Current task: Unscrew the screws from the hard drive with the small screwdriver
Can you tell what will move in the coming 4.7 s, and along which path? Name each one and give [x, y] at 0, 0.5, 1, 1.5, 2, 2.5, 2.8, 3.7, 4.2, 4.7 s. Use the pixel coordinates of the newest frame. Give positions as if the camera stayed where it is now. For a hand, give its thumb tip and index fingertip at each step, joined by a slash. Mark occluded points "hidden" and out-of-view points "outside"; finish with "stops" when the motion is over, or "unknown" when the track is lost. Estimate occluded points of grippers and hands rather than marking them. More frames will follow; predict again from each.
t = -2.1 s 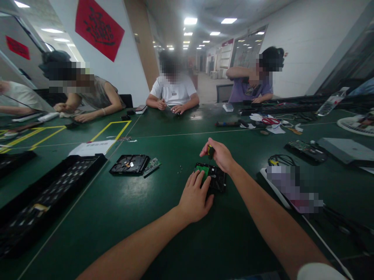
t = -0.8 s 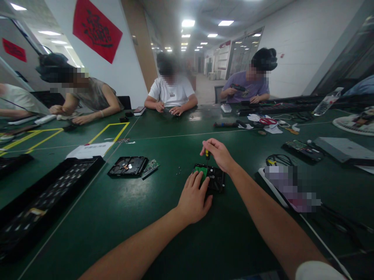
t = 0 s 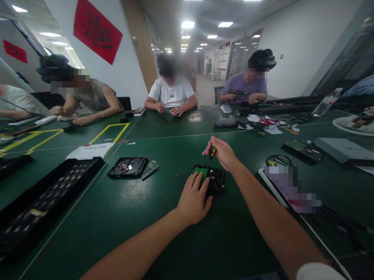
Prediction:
right hand: [213, 135]/[209, 147] [208, 138]/[207, 146] [206, 139]/[206, 148] [210, 137]/[207, 147] [207, 139]/[206, 147] [207, 140]/[207, 147] [210, 136]/[206, 148] [206, 140]/[207, 148] [213, 135]/[208, 147] [207, 140]/[207, 147]

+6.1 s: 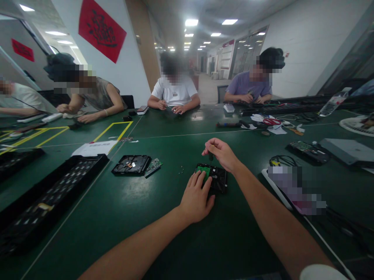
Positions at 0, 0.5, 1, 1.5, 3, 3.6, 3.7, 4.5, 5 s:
right hand: [206, 143]/[207, 147] [209, 139]/[209, 146] [213, 136]/[210, 147] [206, 143]/[209, 147] [210, 138]/[210, 145] [213, 136]/[212, 146] [211, 138]/[211, 145] [217, 134]/[211, 144] [210, 139]/[208, 143]

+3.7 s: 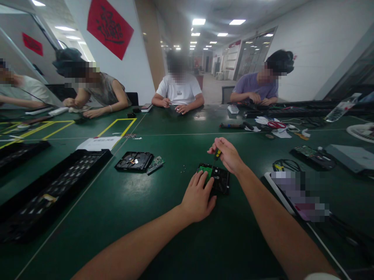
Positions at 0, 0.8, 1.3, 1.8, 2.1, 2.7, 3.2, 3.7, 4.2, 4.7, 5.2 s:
small yellow and black screwdriver: [217, 155] [217, 152] [215, 153] [213, 150] [213, 148] [212, 152] [212, 151] [213, 151] [213, 152] [212, 149] [211, 150]
left hand: [215, 197]/[215, 178] [216, 197]/[215, 178] [214, 192]/[212, 173] [210, 190]/[212, 173] [207, 185]/[208, 172] stops
right hand: [216, 139]/[215, 146] [222, 135]/[215, 145] [214, 139]/[212, 143] [213, 140]/[210, 140] [216, 138]/[212, 138] [212, 141]/[211, 141] [212, 140]/[211, 142] [212, 140]/[211, 143] [212, 142]/[212, 144] [212, 141]/[210, 141] [208, 141]/[210, 141]

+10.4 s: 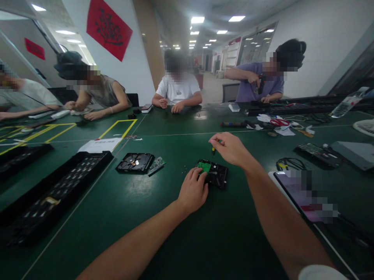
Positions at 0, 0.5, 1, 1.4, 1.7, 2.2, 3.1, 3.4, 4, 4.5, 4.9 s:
left hand: [206, 184]/[209, 173] [205, 183]/[208, 174] [205, 183]/[208, 173] [203, 180]/[204, 171] [201, 178]/[200, 167] [202, 178]/[203, 173] [207, 182]/[210, 178] stops

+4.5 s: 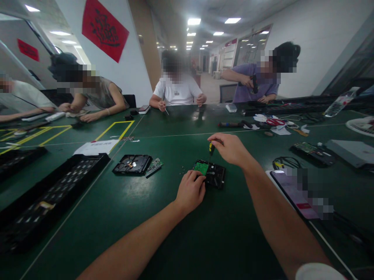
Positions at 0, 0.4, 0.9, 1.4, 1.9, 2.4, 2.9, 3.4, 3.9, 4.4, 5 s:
right hand: [213, 141]/[207, 141] [213, 141]/[206, 141] [209, 143]/[209, 142] [211, 146]/[208, 141] stops

